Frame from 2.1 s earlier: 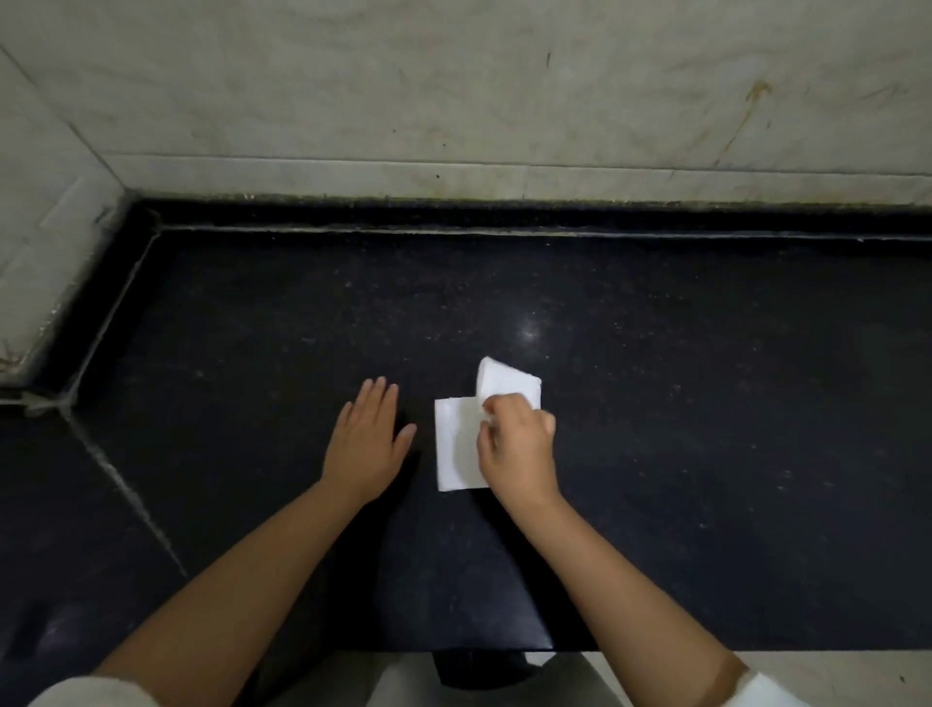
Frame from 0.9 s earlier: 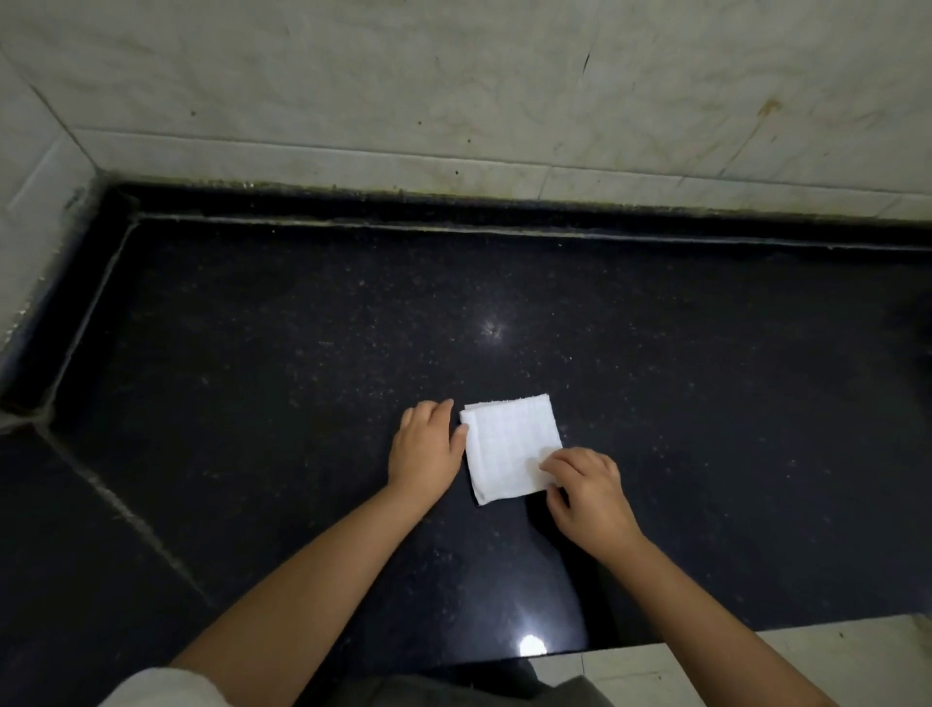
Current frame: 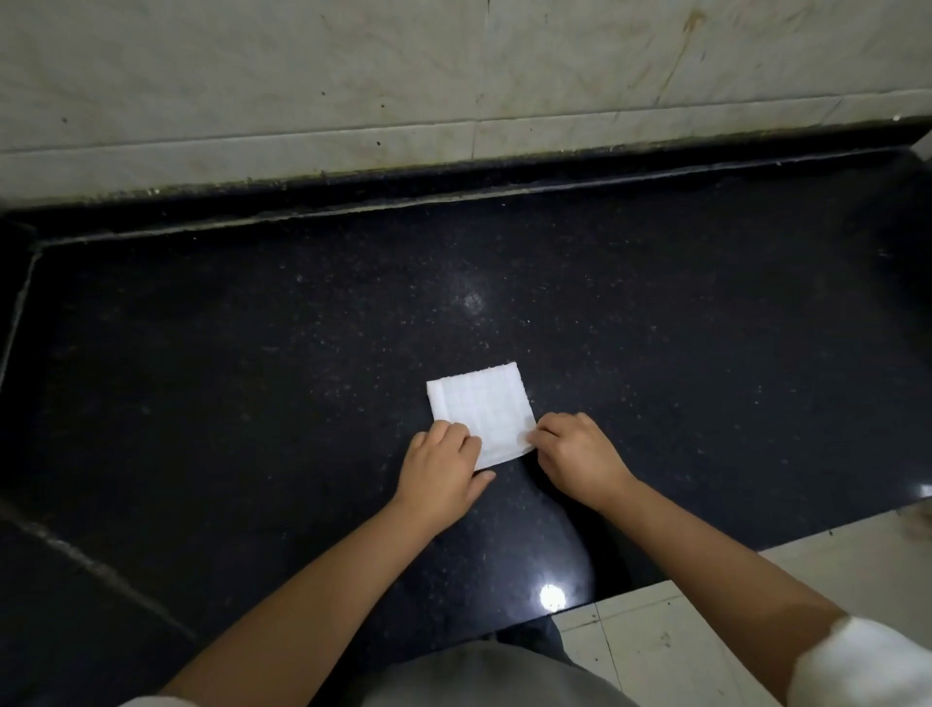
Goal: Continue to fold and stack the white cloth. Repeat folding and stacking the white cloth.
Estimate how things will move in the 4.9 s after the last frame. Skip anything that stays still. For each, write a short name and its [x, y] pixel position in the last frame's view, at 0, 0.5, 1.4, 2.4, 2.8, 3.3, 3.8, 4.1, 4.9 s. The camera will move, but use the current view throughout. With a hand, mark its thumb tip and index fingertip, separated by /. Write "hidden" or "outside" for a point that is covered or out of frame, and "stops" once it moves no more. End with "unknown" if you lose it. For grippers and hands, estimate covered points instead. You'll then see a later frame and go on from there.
white cloth: [482, 414] [652, 437] outside outside outside outside outside hidden hidden
left hand: [483, 504]/[467, 476] [610, 429]/[585, 437] outside outside outside outside outside outside unknown
right hand: [550, 453]/[546, 466] [671, 430]/[659, 422] outside outside outside outside outside outside unknown

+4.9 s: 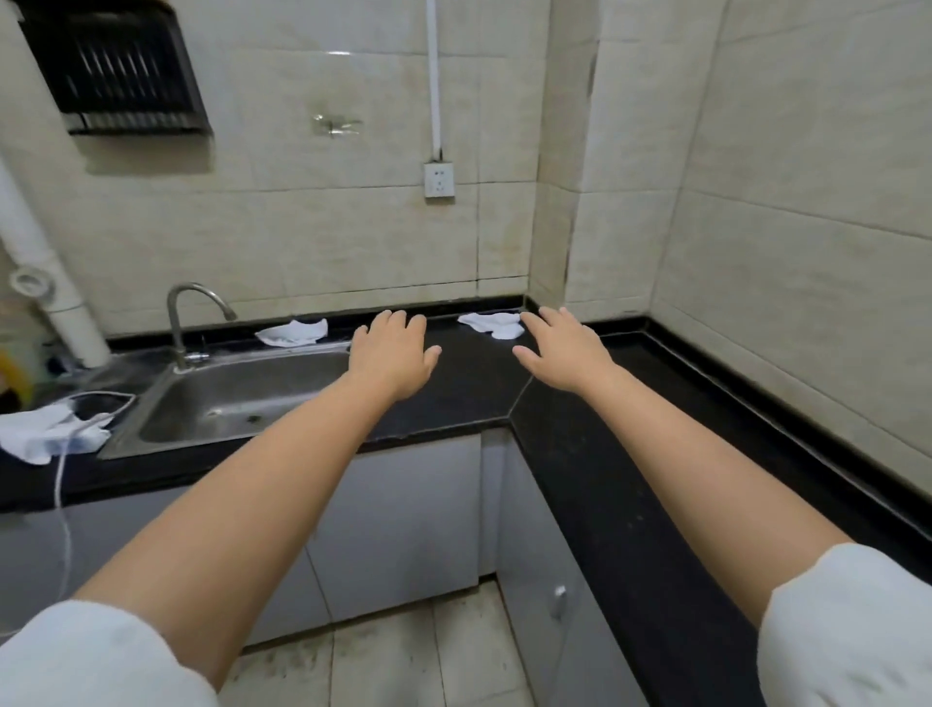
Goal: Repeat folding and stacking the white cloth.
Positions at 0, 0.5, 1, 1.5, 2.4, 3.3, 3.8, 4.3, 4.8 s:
white cloth: [494, 324] [494, 324] [492, 322] [491, 339] [555, 439] [726, 411] [651, 517] [665, 530] [663, 529]
left hand: [433, 343]/[414, 325] [421, 296]/[413, 288] [454, 320]/[449, 317] [456, 336]/[454, 332] [562, 410]/[553, 415] [690, 343]/[691, 348] [599, 457]/[603, 468] [659, 444]/[656, 453] [657, 446]/[656, 452]
right hand: [516, 345]/[524, 313] [485, 301]/[495, 289] [500, 315]/[509, 319] [504, 326]/[504, 328] [594, 422]/[592, 428] [773, 398]/[778, 411] [667, 547]/[658, 558] [739, 541]/[735, 546] [737, 534]/[734, 538]

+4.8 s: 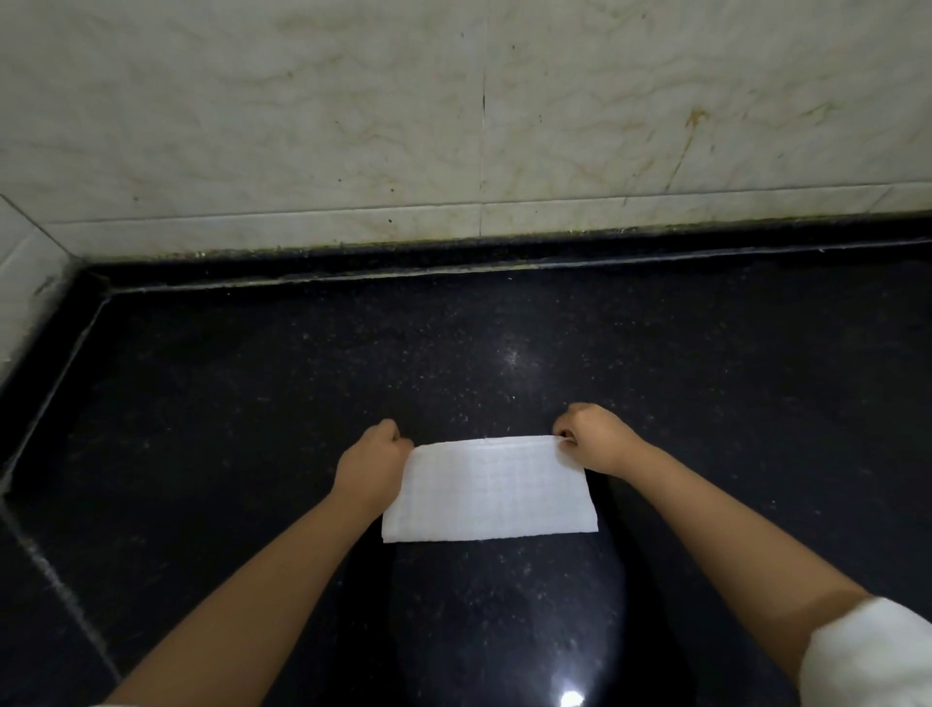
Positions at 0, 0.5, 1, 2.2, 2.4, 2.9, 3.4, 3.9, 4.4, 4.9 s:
white cloth: [489, 490] [474, 396] [482, 450] [422, 450] [424, 453] [428, 456] [438, 456] [431, 456] [552, 505] outside
left hand: [402, 444]/[402, 446] [385, 447]/[380, 455] [443, 448]/[429, 410] [304, 505]/[301, 471] [330, 499]/[334, 473] [416, 478]/[418, 457] [408, 454]/[401, 415] [418, 533]/[405, 526] [492, 511]/[482, 520] outside
right hand: [566, 435]/[557, 435] [575, 439]/[577, 439] [565, 461]/[589, 460] [409, 494]/[405, 503] [418, 516]/[408, 509] [460, 427]/[455, 405] [468, 405]/[458, 383] [487, 513]/[474, 506] [603, 500]/[578, 484] outside

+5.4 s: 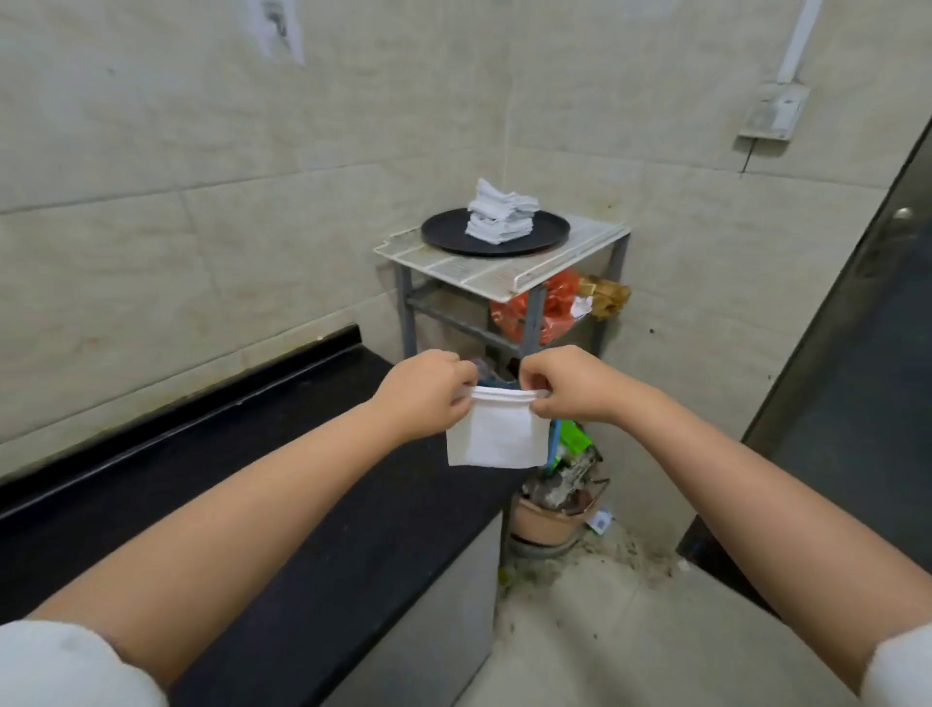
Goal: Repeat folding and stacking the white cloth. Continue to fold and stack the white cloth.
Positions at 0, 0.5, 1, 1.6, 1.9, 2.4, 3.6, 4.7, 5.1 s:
white cloth: [498, 429] [564, 238] [530, 148] [520, 188] [513, 181] hidden hidden hidden hidden
left hand: [474, 382]/[469, 377] [542, 214]/[538, 211] [515, 125]/[512, 121] [525, 191]/[514, 202] [505, 200]/[491, 199] [489, 392]/[467, 410] unknown
right hand: [539, 401]/[538, 401] [588, 215]/[588, 209] [553, 134]/[547, 135] [535, 203]/[532, 205] [527, 195]/[515, 190] [488, 327]/[454, 324] unknown

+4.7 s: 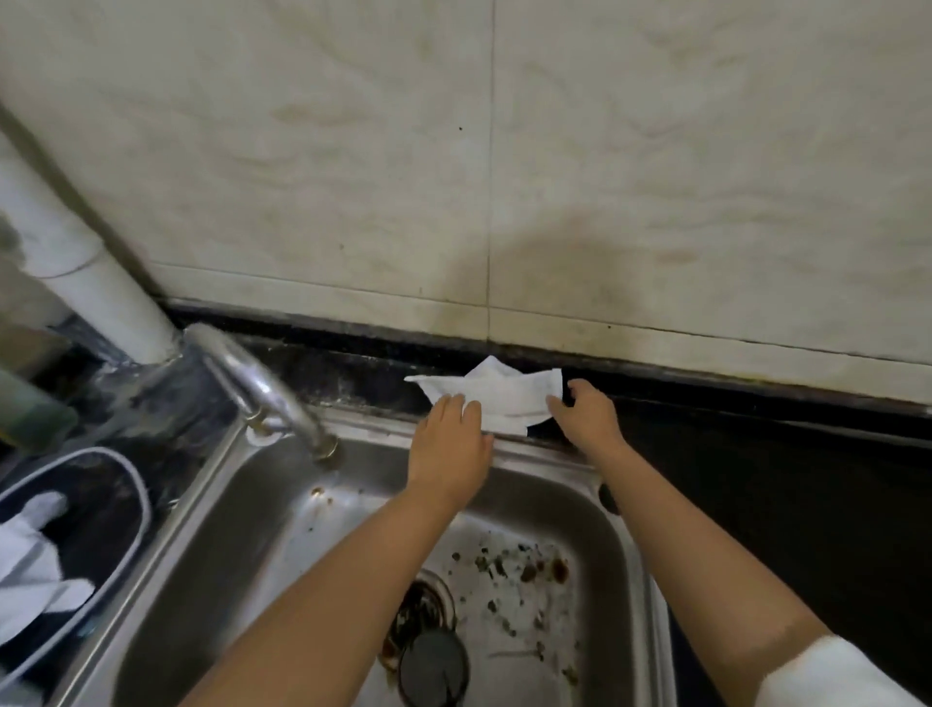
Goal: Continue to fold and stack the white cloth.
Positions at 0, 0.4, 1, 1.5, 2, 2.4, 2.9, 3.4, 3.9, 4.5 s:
white cloth: [495, 395] [504, 395] [746, 428] hidden hidden hidden hidden hidden hidden hidden
left hand: [489, 426]/[473, 391] [469, 388]/[465, 389] [663, 338]/[634, 357] unknown
right hand: [550, 394]/[570, 380] [563, 385]/[557, 370] [914, 365]/[902, 385] unknown

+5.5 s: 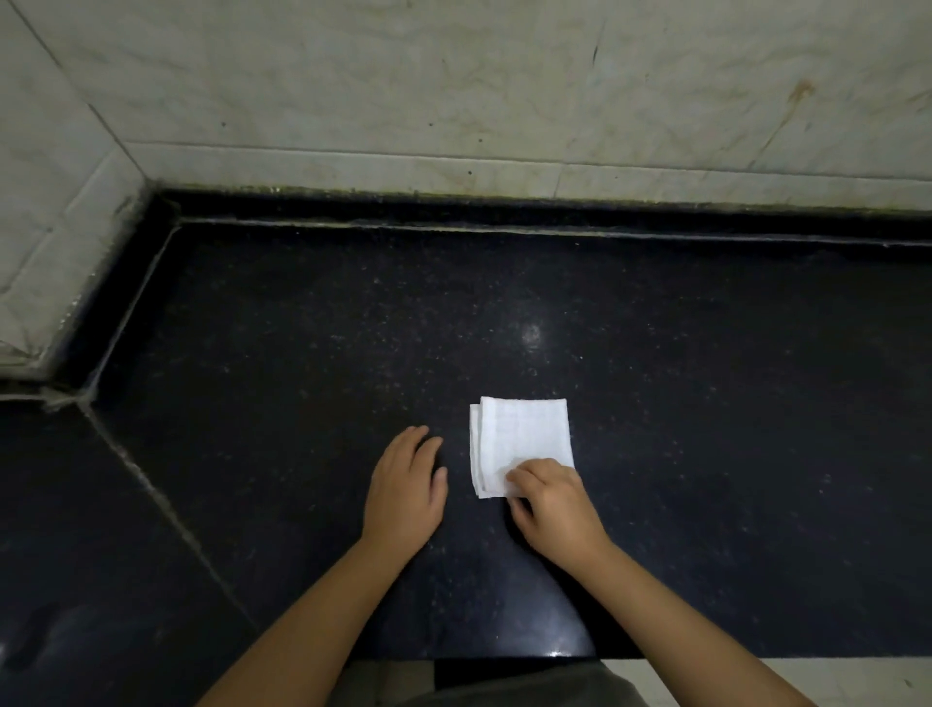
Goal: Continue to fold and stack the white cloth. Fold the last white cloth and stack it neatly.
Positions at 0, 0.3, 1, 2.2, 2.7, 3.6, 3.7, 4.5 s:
white cloth: [521, 443] [523, 444] [799, 525] outside outside outside outside hidden
left hand: [441, 468]/[436, 455] [516, 525]/[507, 499] [721, 531]/[696, 528] outside outside outside outside unknown
right hand: [517, 506]/[510, 500] [569, 525]/[545, 502] [805, 509]/[793, 509] outside outside outside outside unknown

